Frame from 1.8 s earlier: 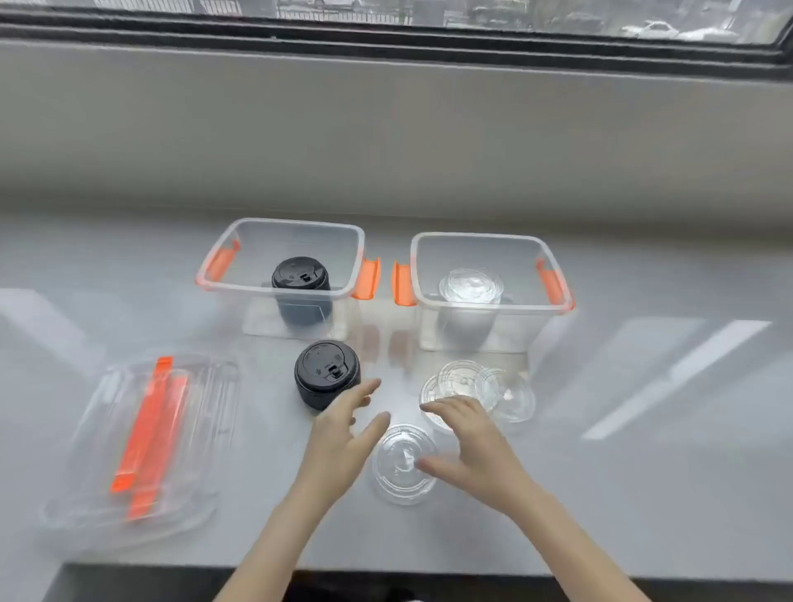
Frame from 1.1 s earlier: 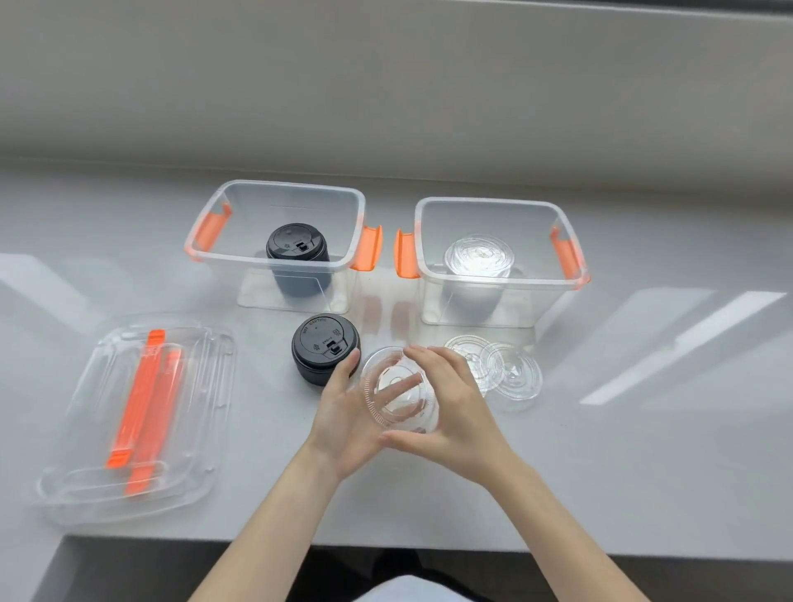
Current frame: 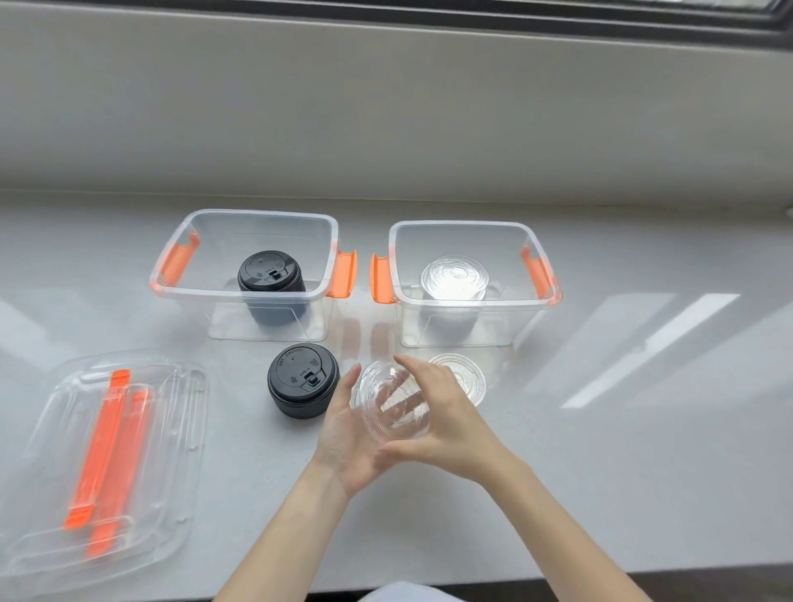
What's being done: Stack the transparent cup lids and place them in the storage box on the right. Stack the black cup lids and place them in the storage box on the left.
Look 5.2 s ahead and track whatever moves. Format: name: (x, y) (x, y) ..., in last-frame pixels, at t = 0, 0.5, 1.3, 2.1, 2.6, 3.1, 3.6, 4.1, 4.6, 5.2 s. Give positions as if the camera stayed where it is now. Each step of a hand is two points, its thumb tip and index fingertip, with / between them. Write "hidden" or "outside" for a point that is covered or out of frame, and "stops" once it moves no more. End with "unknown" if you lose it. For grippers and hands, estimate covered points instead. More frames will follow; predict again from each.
transparent cup lid: (388, 405) (371, 413) (370, 409) hidden hidden hidden hidden hidden hidden hidden
transparent cup lid: (396, 401) (371, 410) (370, 406) hidden hidden hidden hidden hidden hidden hidden
transparent cup lid: (455, 380) (452, 378) (372, 402) hidden hidden hidden hidden hidden hidden hidden
transparent cup lid: (437, 402) (437, 402) (437, 402) (389, 387) (429, 295) (474, 241) (464, 251) (457, 270) stops
left hand: (370, 362)/(415, 374) (355, 377)/(391, 385) (353, 372)/(392, 378) (357, 358)/(403, 359) (402, 265)/(447, 268) (456, 234)/(456, 238) (447, 242)/(447, 236) (436, 266)/(429, 249) (412, 231)/(428, 223) (278, 366)/(268, 361)
right hand: (374, 454)/(392, 353) (433, 395)/(464, 344) (372, 439)/(393, 349) (375, 435)/(385, 335) (475, 287)/(472, 273) (503, 244)/(498, 240) (489, 251)/(480, 251) (483, 260)/(483, 256) (442, 225)/(432, 220) (318, 358)/(331, 358)

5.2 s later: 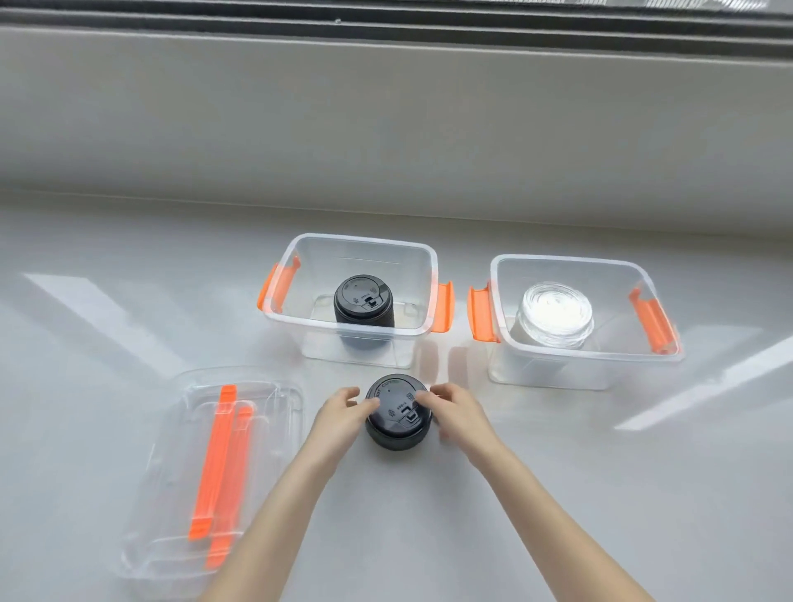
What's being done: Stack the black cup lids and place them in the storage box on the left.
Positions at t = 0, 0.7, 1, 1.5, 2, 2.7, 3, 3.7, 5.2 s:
stack of black cup lids: (398, 411) (371, 356) (355, 254) (360, 278) (359, 282) (362, 286) stops
left hand: (379, 401)/(362, 390) (350, 336)/(349, 328) (338, 246)/(338, 238) (348, 269)/(344, 280) (347, 273)/(344, 280) (349, 271)/(351, 279) (349, 272)/(352, 284) (480, 273)/(485, 265) (568, 295)/(553, 296)
right hand: (415, 394)/(423, 391) (390, 336)/(393, 351) (369, 238)/(381, 240) (371, 261)/(378, 273) (374, 266)/(383, 284) (379, 269)/(382, 295) (379, 270)/(381, 293) (529, 256)/(513, 252) (596, 329)/(587, 329)

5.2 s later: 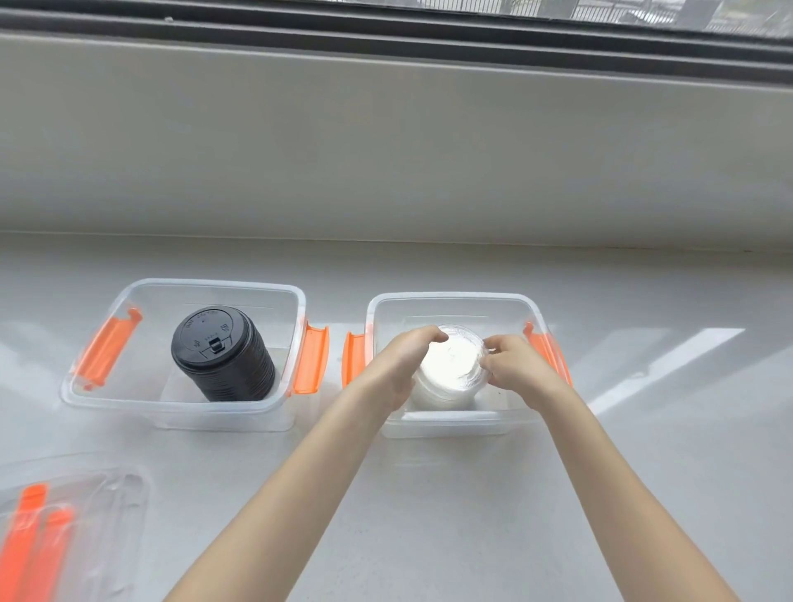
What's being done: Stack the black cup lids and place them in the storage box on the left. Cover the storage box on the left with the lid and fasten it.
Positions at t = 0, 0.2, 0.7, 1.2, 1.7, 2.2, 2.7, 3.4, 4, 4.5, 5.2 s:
clear box lid with orange handle: (31, 544) (31, 544) (31, 544) (31, 544) (31, 544) outside outside (54, 329) (175, 340) (196, 338) (191, 339)
left hand: (447, 340)/(440, 337) (443, 335)/(424, 342) (438, 332)/(441, 350) (379, 341)/(405, 329) outside/(16, 453) outside outside outside (91, 352)/(106, 310) (101, 342)/(106, 314) (83, 338)/(103, 347)
right hand: (489, 368)/(485, 365) (483, 366)/(480, 365) (475, 368)/(473, 365) (411, 316)/(394, 297) (149, 487)/(152, 477) (103, 552)/(123, 527) outside (33, 394)/(4, 360) (148, 413)/(136, 397) (260, 338)/(277, 303) (261, 335)/(285, 302)

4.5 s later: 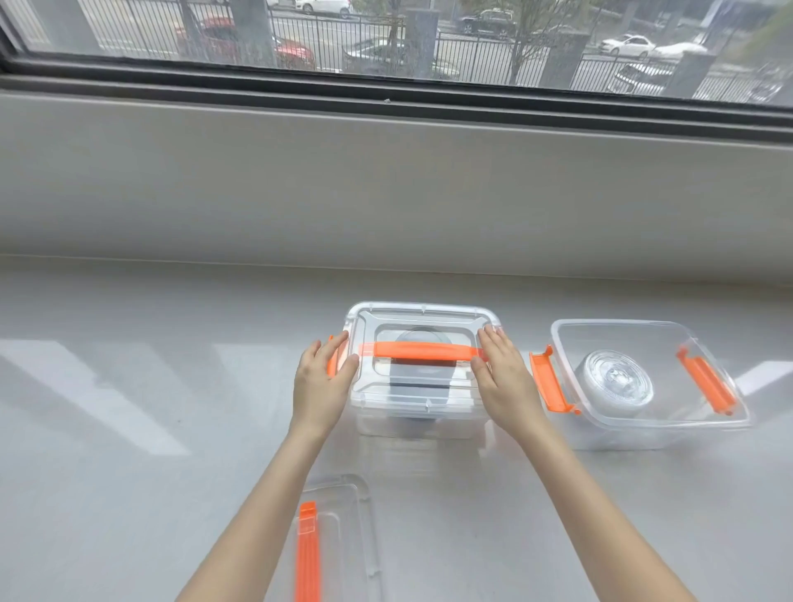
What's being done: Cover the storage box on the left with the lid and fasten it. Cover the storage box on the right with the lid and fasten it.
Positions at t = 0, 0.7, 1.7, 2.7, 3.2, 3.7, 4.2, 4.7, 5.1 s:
clear box lid with orange handle: (309, 556) (309, 556) (309, 556) (367, 555) (584, 440) (686, 353) (656, 367) (639, 367) (639, 366)
left hand: (352, 355)/(343, 333) (344, 352)/(348, 360) (345, 354)/(346, 353) (260, 504)/(276, 490) (457, 386)/(466, 371) (608, 341)/(600, 342) (586, 368)/(577, 364) (587, 372)/(539, 369) (570, 360)/(547, 335)
right hand: (475, 355)/(479, 326) (480, 353)/(491, 325) (490, 355)/(491, 334) (425, 501)/(421, 485) (629, 350)/(603, 359) (690, 425)/(677, 401) (655, 430)/(642, 409) (702, 369)/(722, 366) (700, 363)/(717, 372)

